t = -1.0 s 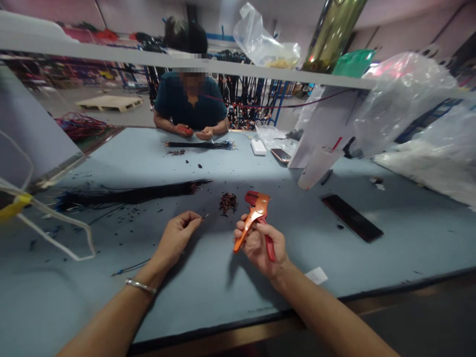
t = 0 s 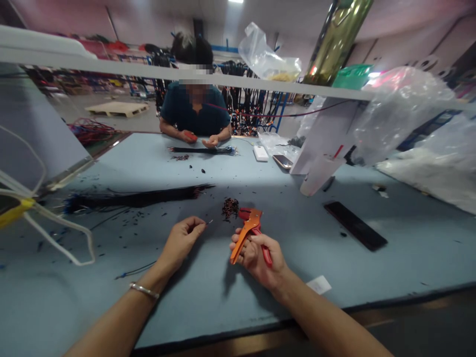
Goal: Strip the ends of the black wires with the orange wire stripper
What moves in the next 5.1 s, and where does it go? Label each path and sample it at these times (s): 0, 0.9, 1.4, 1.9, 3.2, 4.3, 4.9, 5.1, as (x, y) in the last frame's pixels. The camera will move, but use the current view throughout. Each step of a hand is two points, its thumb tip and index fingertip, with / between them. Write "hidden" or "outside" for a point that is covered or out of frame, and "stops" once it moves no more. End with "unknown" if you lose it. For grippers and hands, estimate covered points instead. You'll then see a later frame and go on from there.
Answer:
orange and red wire stripper: (249, 228) (242, 233) (245, 232) (234, 232) (221, 246) (222, 238) (221, 233) (220, 231)
single thin black wire: (205, 224) (206, 225) (205, 226) (207, 226) (195, 237) (200, 239) stops
left hand: (206, 223)/(205, 230) (207, 224)/(206, 231) (207, 224)/(206, 231) (209, 226)/(207, 232) (225, 244)/(224, 243) (222, 239)/(217, 243) (220, 232)/(212, 240) (221, 230)/(211, 238)
right hand: (250, 239)/(240, 230) (245, 252)/(231, 242) (243, 268)/(230, 241) (237, 257)/(229, 233) (241, 256)/(232, 235) (238, 253)/(234, 244) (236, 249)/(234, 243) (236, 247)/(235, 242)

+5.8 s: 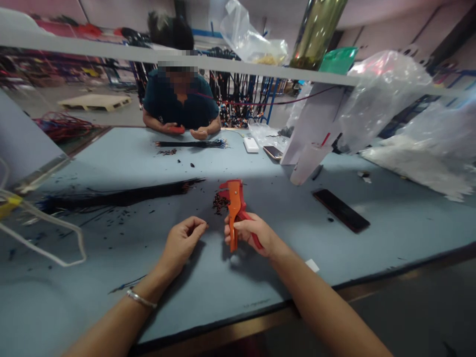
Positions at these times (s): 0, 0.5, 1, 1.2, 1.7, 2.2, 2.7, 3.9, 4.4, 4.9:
orange and red wire stripper: (236, 208) (250, 207) (224, 229) (213, 245) (218, 242) (220, 239) stops
single thin black wire: (205, 225) (199, 221) (188, 216) (182, 214) (188, 218) (190, 218) (194, 222) (192, 217) (195, 217) (196, 218)
left hand: (208, 224)/(206, 230) (202, 222)/(201, 227) (191, 216)/(191, 220) (185, 214)/(185, 216) (190, 216)/(191, 220) (192, 217)/(191, 227) (195, 222)/(197, 228) (195, 218)/(197, 224) (198, 219)/(202, 222) (197, 221)/(201, 223)
right hand: (235, 224)/(228, 221) (250, 214)/(243, 210) (231, 259)/(218, 246) (222, 284)/(209, 265) (226, 272)/(212, 260) (226, 267)/(213, 256) (226, 265)/(213, 256) (229, 259)/(214, 251) stops

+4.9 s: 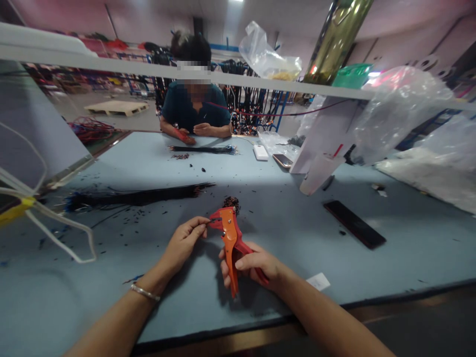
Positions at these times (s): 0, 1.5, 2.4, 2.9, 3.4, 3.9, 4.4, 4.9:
orange and red wire stripper: (231, 240) (233, 240) (241, 229) (245, 223) (243, 226) (235, 229) stops
single thin black wire: (207, 221) (206, 222) (208, 226) (215, 236) (212, 231) (217, 245) (215, 243) (215, 248)
left hand: (208, 224)/(212, 226) (207, 223)/(207, 228) (208, 227)/(209, 231) (214, 239)/(218, 242) (213, 234)/(215, 237) (221, 246)/(232, 240) (221, 245)/(231, 238) (222, 250)/(235, 235)
right hand: (237, 267)/(223, 258) (238, 267)/(224, 256) (242, 253)/(230, 241) (244, 245)/(236, 234) (242, 246)/(232, 236) (235, 255)/(225, 246) (237, 253)/(228, 244) (238, 252)/(229, 243)

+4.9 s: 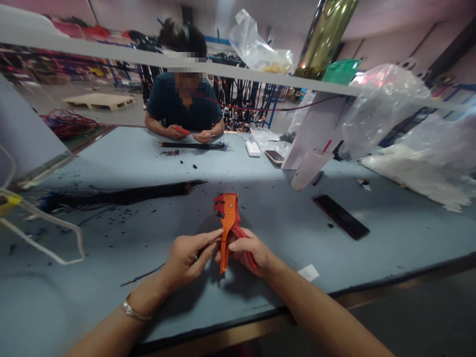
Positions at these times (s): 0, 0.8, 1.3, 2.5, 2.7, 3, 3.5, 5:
orange and red wire stripper: (229, 224) (231, 228) (226, 235) stops
single thin black wire: (206, 246) (198, 222) (197, 220) (197, 222) stops
left hand: (214, 247)/(227, 232) (198, 223)/(199, 227) (196, 221)/(198, 224) (197, 223)/(200, 228) stops
right hand: (230, 249)/(221, 240) (234, 251)/(221, 241) (233, 262)/(216, 252) (229, 271)/(217, 261) (228, 270)/(219, 263) (227, 267)/(221, 263) (226, 269)/(223, 265) (221, 262)/(226, 265)

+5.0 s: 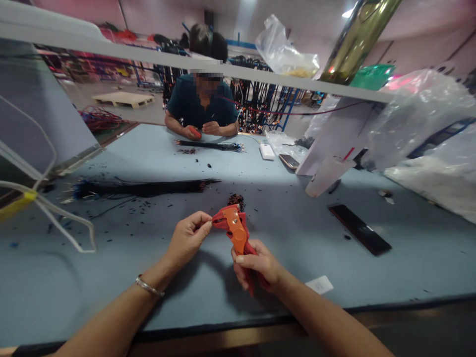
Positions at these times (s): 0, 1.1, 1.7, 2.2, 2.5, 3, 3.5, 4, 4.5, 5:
orange and red wire stripper: (239, 237) (245, 229) (245, 228) (230, 237) (225, 240) (225, 240) (237, 230) (230, 229) (230, 226) (223, 230)
single thin black wire: (210, 220) (209, 216) (209, 217) (208, 215) (210, 217) (204, 221) (215, 222) (216, 225) (216, 226) (201, 233)
left hand: (213, 222)/(213, 227) (210, 217)/(209, 222) (210, 218)/(208, 224) (212, 216)/(211, 220) (215, 217)/(213, 221) (218, 221)/(215, 225) (216, 222)/(213, 230) (219, 227)/(215, 234) (224, 228)/(220, 235) (224, 232)/(222, 230)
right hand: (235, 260)/(238, 264) (250, 249)/(237, 244) (240, 253)/(239, 248) (244, 249)/(240, 233) (244, 250)/(237, 233) (243, 247)/(237, 228) (234, 254)/(231, 247) (228, 251)/(228, 246) (229, 251)/(227, 244) (234, 247)/(231, 226)

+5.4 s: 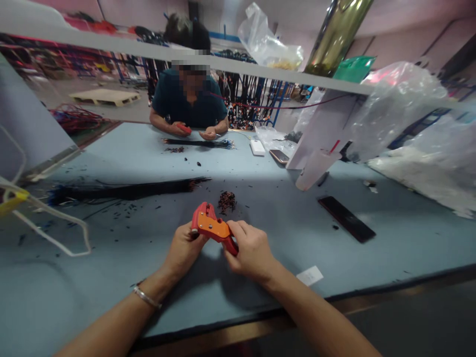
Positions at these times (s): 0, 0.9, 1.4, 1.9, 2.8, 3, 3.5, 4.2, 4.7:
orange and red wire stripper: (216, 228) (217, 226) (217, 226) (218, 226) (236, 210) (251, 205) (244, 240) (236, 239) (251, 212)
single thin black wire: (193, 233) (195, 228) (195, 228) (197, 227) (204, 218) (204, 218) (196, 214) stops
left hand: (218, 230)/(214, 230) (219, 225)/(215, 230) (218, 228)/(213, 233) (220, 227)/(218, 228) (208, 218)/(206, 223) (206, 219)/(205, 223) (199, 216)/(198, 219) stops
right hand: (229, 245)/(224, 229) (230, 244)/(227, 229) (232, 244)/(229, 232) (232, 244)/(230, 235) (240, 228)/(240, 218) (246, 222)/(243, 217) (265, 248)/(252, 235) (255, 240)/(243, 228) (268, 223)/(259, 206)

